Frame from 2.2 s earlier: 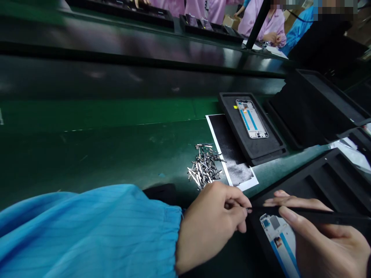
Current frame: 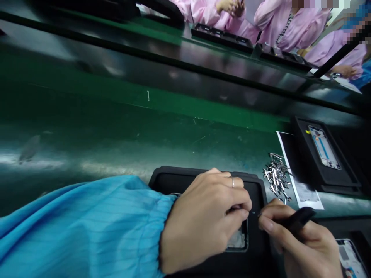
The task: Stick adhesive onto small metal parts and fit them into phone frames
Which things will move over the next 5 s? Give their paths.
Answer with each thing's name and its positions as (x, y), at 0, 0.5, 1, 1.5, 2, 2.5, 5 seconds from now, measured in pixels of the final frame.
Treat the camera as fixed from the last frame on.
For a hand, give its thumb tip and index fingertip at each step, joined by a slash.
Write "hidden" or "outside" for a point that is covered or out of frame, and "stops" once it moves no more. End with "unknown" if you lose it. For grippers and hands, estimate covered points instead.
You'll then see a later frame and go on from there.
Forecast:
black tweezers: (293, 221) (270, 227) (248, 240) (228, 253) (226, 252) (231, 253) hidden
small metal part: (250, 212) (226, 208) (230, 201) hidden hidden hidden hidden
phone frame with blue strips: (232, 236) (232, 236) (232, 236) (232, 236) (232, 236) (232, 236) (202, 224)
left hand: (245, 208)/(247, 219) (224, 200)/(220, 214) (225, 195)/(221, 210) (225, 196)/(220, 213) (223, 196)/(220, 211) (223, 196)/(222, 210) (197, 169)/(201, 171)
right hand: (261, 217)/(262, 232) (254, 217)/(250, 218) unknown

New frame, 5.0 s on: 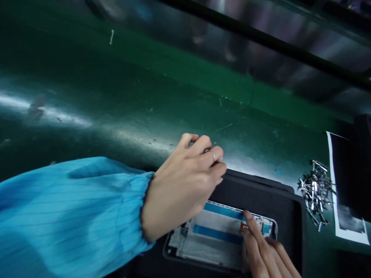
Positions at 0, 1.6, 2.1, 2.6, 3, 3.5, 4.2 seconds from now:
black tweezers: hidden hidden outside (329, 237) outside outside (349, 254)
black foam tray: (223, 232) (118, 175) hidden hidden hidden hidden hidden
phone frame with blue strips: (219, 237) (173, 166) hidden hidden hidden hidden hidden
small metal part: hidden hidden hidden hidden hidden (339, 213) (356, 228)
left hand: (223, 172)/(225, 172) (85, 112)/(102, 109) unknown

